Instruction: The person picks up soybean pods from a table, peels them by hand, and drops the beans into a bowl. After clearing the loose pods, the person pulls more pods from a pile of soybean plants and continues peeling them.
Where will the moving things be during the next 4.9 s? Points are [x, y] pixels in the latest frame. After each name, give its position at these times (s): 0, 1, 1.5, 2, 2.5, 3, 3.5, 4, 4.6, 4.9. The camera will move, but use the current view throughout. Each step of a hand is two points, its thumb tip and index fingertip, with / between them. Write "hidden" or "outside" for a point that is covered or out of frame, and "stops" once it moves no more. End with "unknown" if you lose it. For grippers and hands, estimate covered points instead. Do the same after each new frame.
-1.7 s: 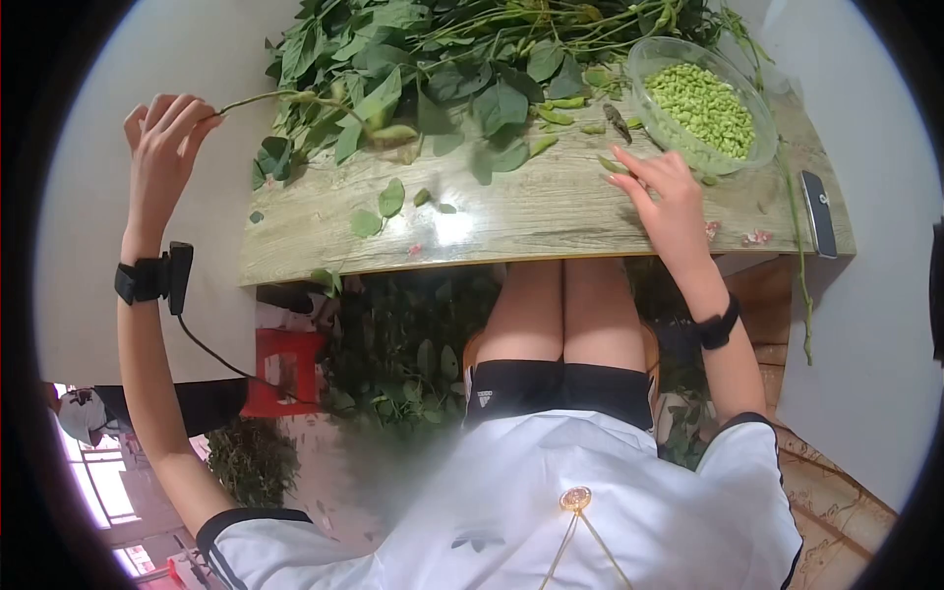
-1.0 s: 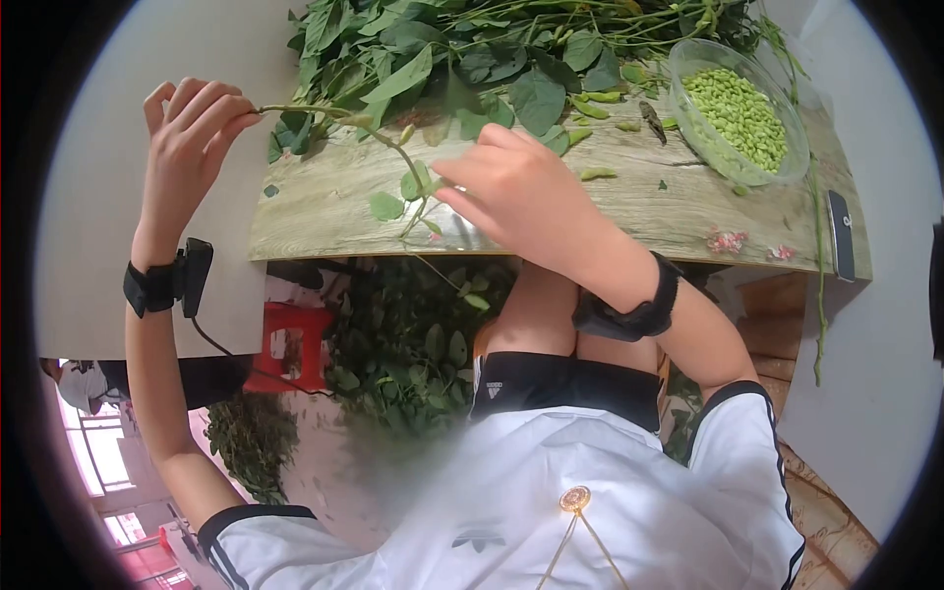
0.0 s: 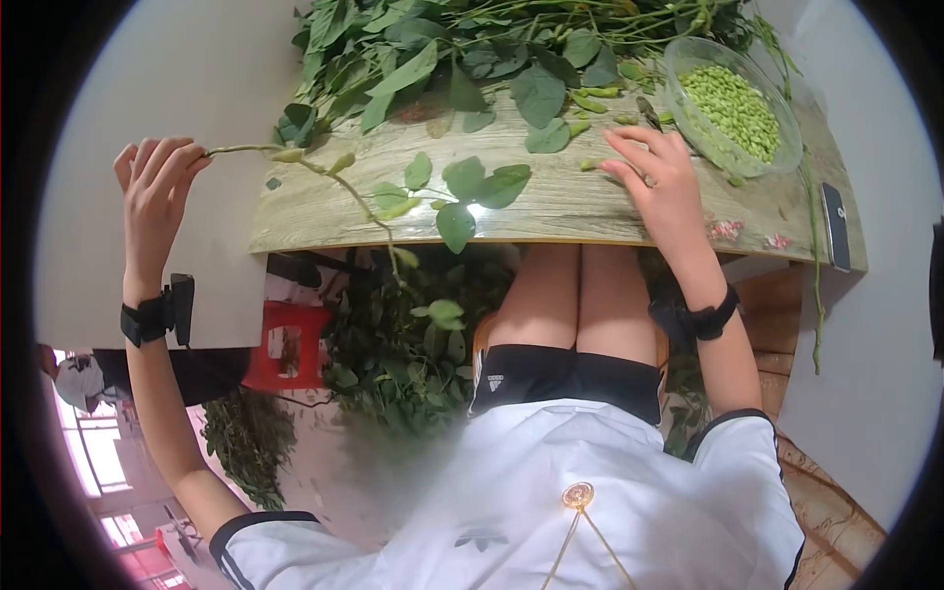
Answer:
thin curved soybean stem: [339, 178] [254, 376] [301, 339] [357, 268] [380, 242] [385, 245] [366, 233] [350, 271] [346, 257] [296, 309]
green soybean pod: [553, 182] [614, 182] stops
green soybean pod: [342, 162] [251, 356] [320, 319] [394, 272] [600, 142] [608, 146] stops
small green soybean pod: [288, 155] [201, 379] [269, 328] [338, 242] [342, 214] [461, 171] [589, 143] stops
long green soybean pod: [398, 209] [323, 387] [375, 351] [428, 311] [452, 278] [446, 284] [440, 289] [429, 294] [573, 156] [573, 156]
short green soybean pod: hidden [343, 426] [394, 392] [458, 354] hidden hidden hidden hidden [416, 316] [489, 264]
small pale leaf sprig: [404, 184] [404, 184] [314, 372] hidden hidden hidden hidden hidden hidden hidden
three-leaf soybean sprig: [475, 195] [285, 445] hidden hidden hidden hidden hidden hidden hidden hidden
left hand: [197, 157]/[192, 149] [128, 386]/[121, 380] [180, 339]/[170, 333] [235, 259]/[226, 257] [247, 234]/[245, 225] [276, 245]/[277, 239] [197, 233]/[194, 218] [190, 257]/[188, 244] [189, 256]/[185, 247] [184, 324]/[183, 317]
right hand: [608, 166]/[605, 139] [337, 407]/[329, 397] [298, 307]/[291, 291] [399, 290]/[393, 283] [598, 149]/[602, 130] [415, 239]/[412, 234] [462, 239]/[454, 200] [432, 295]/[415, 290] [426, 314]/[423, 281] [472, 308]/[493, 294]

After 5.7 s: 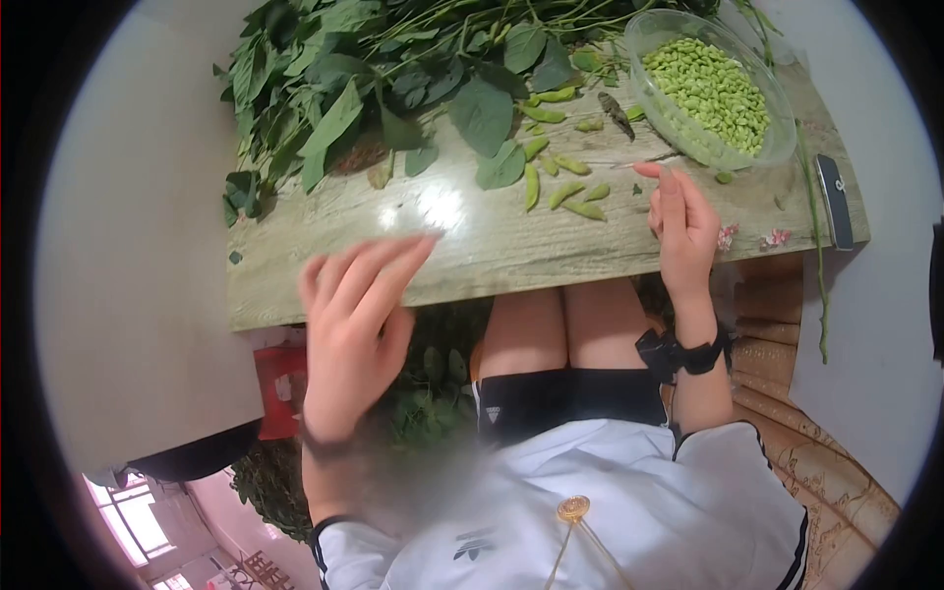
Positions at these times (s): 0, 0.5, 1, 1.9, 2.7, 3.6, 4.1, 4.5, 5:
long branched soybean plant: [799, 133] [799, 133] [799, 133] [799, 133] [799, 133] [802, 115] [851, 73] hidden hidden
left hand: [386, 299]/[420, 248] [329, 415]/[339, 389] [303, 424]/[296, 368] outside outside outside [487, 1]/outside [441, 39]/[459, 25] [418, 62]/[420, 50]
right hand: [660, 179]/[637, 170] [693, 178]/[652, 172] [686, 181]/[651, 173] [682, 190]/[652, 184] [679, 207]/[664, 191] [811, 169]/[813, 179] [868, 136]/[856, 158] unknown

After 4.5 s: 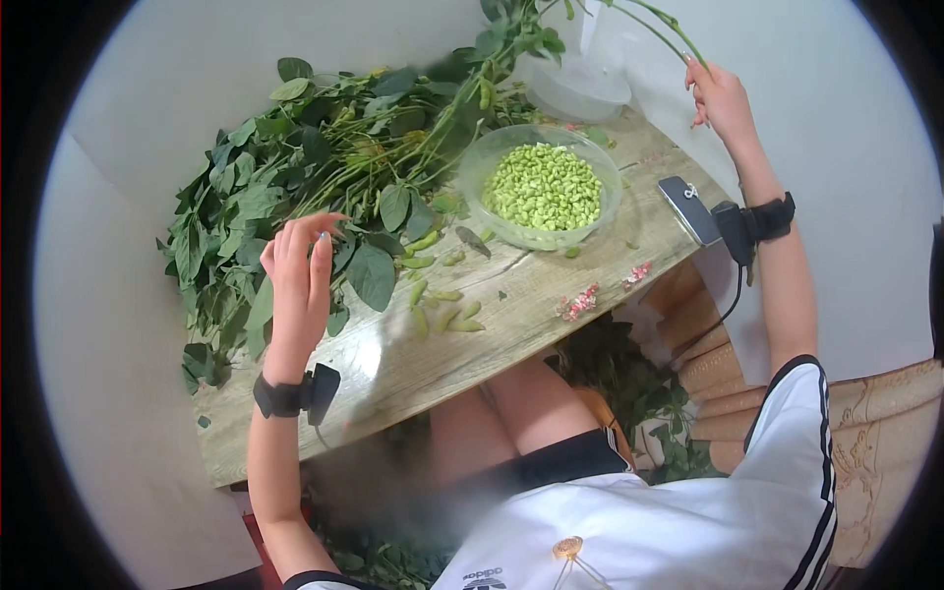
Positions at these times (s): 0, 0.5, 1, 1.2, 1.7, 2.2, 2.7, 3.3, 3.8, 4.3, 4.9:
long branched soybean plant: [667, 21] outside [516, 55] [346, 144] [222, 261] [266, 303] [270, 306] [227, 277] [234, 252] [301, 262] [276, 262]
left hand: [325, 238]/[335, 221] [316, 250]/[315, 239] [300, 296]/[298, 276] [322, 379]/[298, 335] [292, 573]/[295, 520] outside outside [224, 384]/[150, 357] [233, 272]/[253, 271] [300, 280]/[296, 294] [280, 271]/[282, 291]
right hand: [687, 60]/[685, 87] [643, 16]/[644, 47] [477, 102]/[472, 118] [334, 213]/[343, 226] [266, 389]/[276, 380] [296, 398]/[310, 394] [310, 403]/[323, 399] [311, 431]/[319, 418] [288, 317]/[286, 302] [306, 242]/[298, 249] [418, 289]/[425, 282]

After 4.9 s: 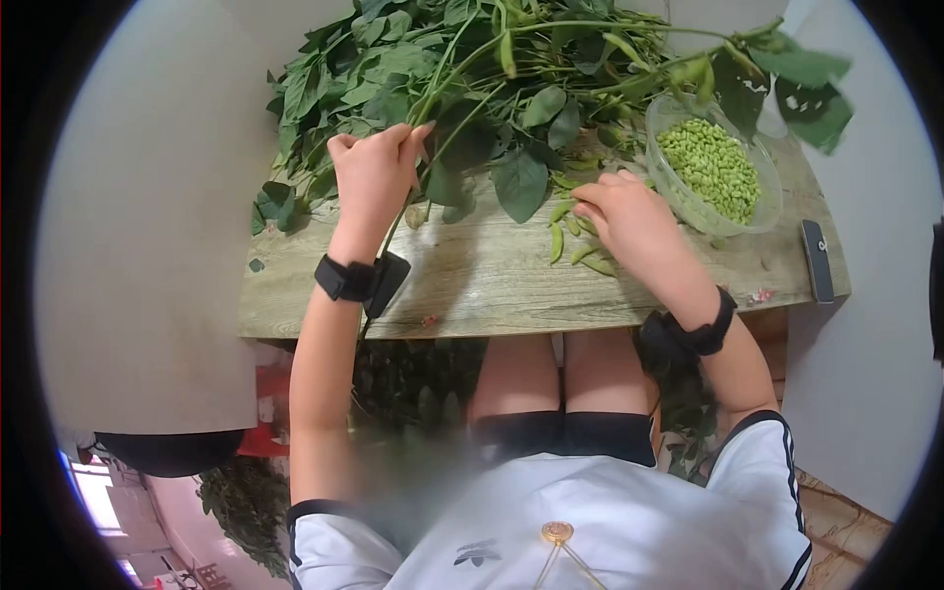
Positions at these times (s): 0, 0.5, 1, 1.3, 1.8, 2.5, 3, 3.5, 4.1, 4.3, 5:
long branched soybean plant: [417, 121] [462, 165] [529, 147] [487, 125] [502, 134] [516, 147] [529, 148] [511, 150] [508, 146] [517, 148] [492, 214]
left hand: [426, 129]/[417, 152] [460, 180]/[443, 198] [548, 153]/[530, 149] [512, 106]/[501, 112] [530, 118]/[514, 120] [530, 152]/[517, 156] [546, 150]/[516, 167] [520, 159]/[501, 172] [526, 152]/[502, 163] [526, 158]/[504, 167] [234, 394]/[238, 366]
right hand: [578, 209]/[586, 205] [584, 123]/[586, 142] [568, 144]/[581, 155] [664, 239]/[679, 246] [742, 336]/[739, 325] [604, 98]/[615, 87] [570, 82]/[572, 66] [705, 78]/[694, 63] [623, 230]/[622, 219] [621, 238]/[624, 228] [680, 251]/[676, 224]

